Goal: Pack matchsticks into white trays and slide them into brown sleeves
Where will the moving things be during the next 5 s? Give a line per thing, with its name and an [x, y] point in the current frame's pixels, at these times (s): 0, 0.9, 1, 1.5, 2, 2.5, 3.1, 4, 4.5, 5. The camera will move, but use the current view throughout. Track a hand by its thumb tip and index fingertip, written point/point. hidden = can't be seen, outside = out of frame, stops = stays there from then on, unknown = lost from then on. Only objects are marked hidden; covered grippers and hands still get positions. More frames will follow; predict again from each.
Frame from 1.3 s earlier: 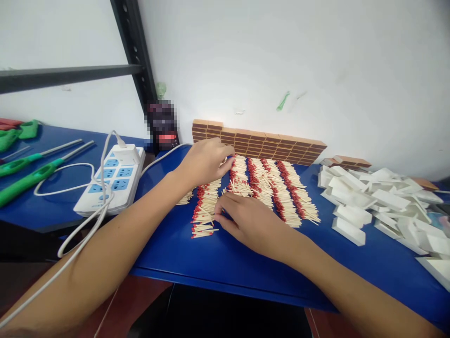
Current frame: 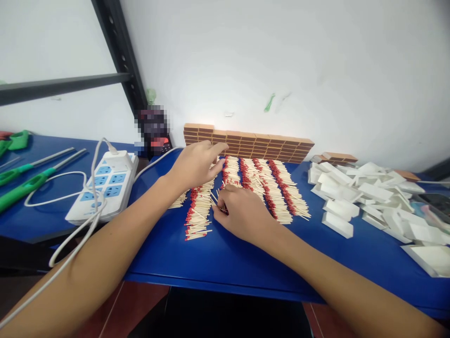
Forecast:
left hand: [220, 161]/[225, 149] [220, 160]/[224, 153] [220, 160]/[224, 153] [221, 161]/[223, 156] [221, 161]/[223, 156] [221, 161]/[223, 156] [221, 161]/[222, 155] [220, 160]/[221, 158] [221, 160]/[219, 162] [220, 160]/[217, 164]
right hand: [219, 205]/[224, 212] [229, 198]/[232, 210] [231, 201]/[233, 211] [229, 203]/[228, 209] [230, 187]/[229, 189] [236, 179]/[237, 186] [238, 172]/[240, 174] [226, 210]/[224, 217] [225, 208]/[225, 216] [240, 192]/[242, 200]

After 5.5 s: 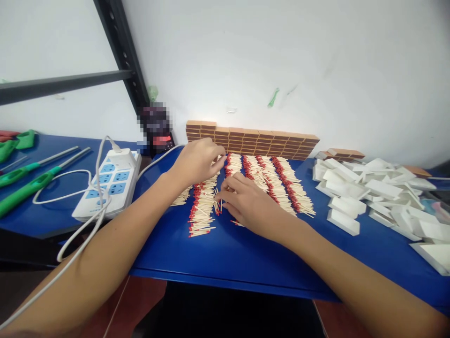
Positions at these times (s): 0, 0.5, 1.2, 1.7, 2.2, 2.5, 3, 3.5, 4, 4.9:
right hand: [227, 201]/[218, 205] [225, 204]/[222, 210] [220, 214]/[218, 218] [218, 219]/[221, 224] [222, 208]/[221, 215] [204, 222]/[208, 229] [221, 217]/[224, 226] [216, 204]/[216, 211] [224, 210]/[225, 216] [196, 231]/[205, 230]

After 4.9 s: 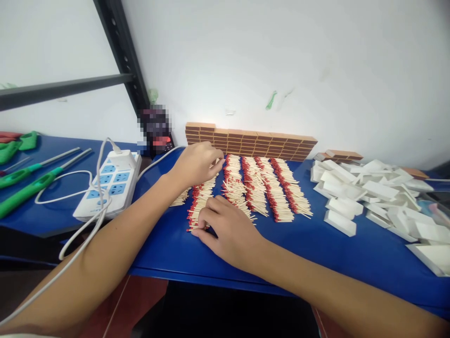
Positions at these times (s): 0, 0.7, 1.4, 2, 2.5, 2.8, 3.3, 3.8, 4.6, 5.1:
right hand: [194, 231]/[202, 230] [204, 213]/[214, 212] [217, 199]/[220, 205] [201, 222]/[202, 224] [202, 251]/[206, 240] [212, 240]/[218, 239] [190, 247]/[197, 234] [220, 202]/[220, 206] [218, 206]/[216, 206] [218, 207]/[220, 208]

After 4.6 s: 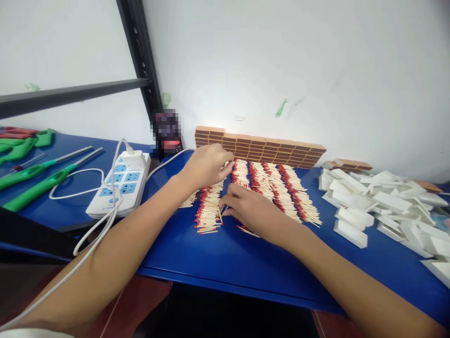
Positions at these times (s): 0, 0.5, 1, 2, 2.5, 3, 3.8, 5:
right hand: [226, 210]/[224, 210] [226, 210]/[228, 212] [226, 209]/[230, 211] [226, 214]/[230, 215] [231, 209]/[225, 213] [230, 204]/[229, 209] [228, 204]/[238, 218] [236, 206]/[237, 220]

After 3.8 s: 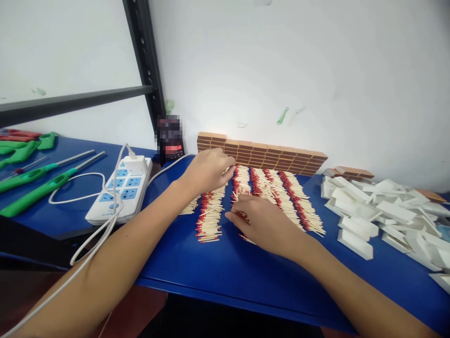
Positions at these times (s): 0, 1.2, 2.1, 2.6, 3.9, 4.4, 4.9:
left hand: [232, 165]/[226, 171] [233, 167]/[228, 170] [233, 166]/[230, 169] [232, 166]/[227, 171] [232, 170]/[217, 175] [231, 166]/[219, 171] [232, 165]/[220, 171]
right hand: [231, 211]/[240, 225] [238, 213]/[240, 227] [225, 209]/[225, 214] [235, 199]/[232, 203] [400, 167]/[395, 172] [333, 165]/[355, 172] [324, 190]/[342, 181]

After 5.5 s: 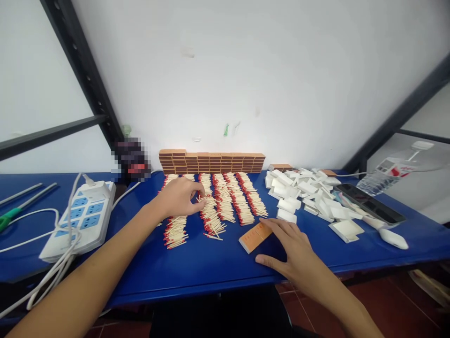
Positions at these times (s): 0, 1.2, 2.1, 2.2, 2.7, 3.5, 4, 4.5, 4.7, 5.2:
brown matchbox sleeve: [255, 236] [215, 187] [224, 182] [228, 173] [192, 152] stops
white matchbox tray: hidden hidden [210, 186] [205, 182] [203, 181] [201, 181] [214, 191] [214, 191] [229, 185] [250, 182]
bunch of matchsticks: hidden hidden [211, 185] [205, 181] [204, 181] [201, 180] [214, 190] [208, 195] [210, 200] [210, 200]
left hand: [204, 199]/[203, 198] [214, 194]/[212, 184] [212, 194]/[207, 183] [210, 191]/[204, 180] [206, 191]/[200, 183] [204, 189]/[198, 179] [216, 199]/[210, 187] [219, 199]/[215, 187] [216, 193]/[213, 172] [210, 188]/[208, 163]
right hand: [257, 252]/[258, 221] [220, 191]/[223, 191] [228, 179]/[235, 188] [229, 172]/[237, 181] [192, 149]/[195, 151] [211, 177]/[211, 177] [222, 196]/[216, 186] [223, 196]/[214, 194] [235, 184]/[229, 183] [249, 183]/[249, 185]

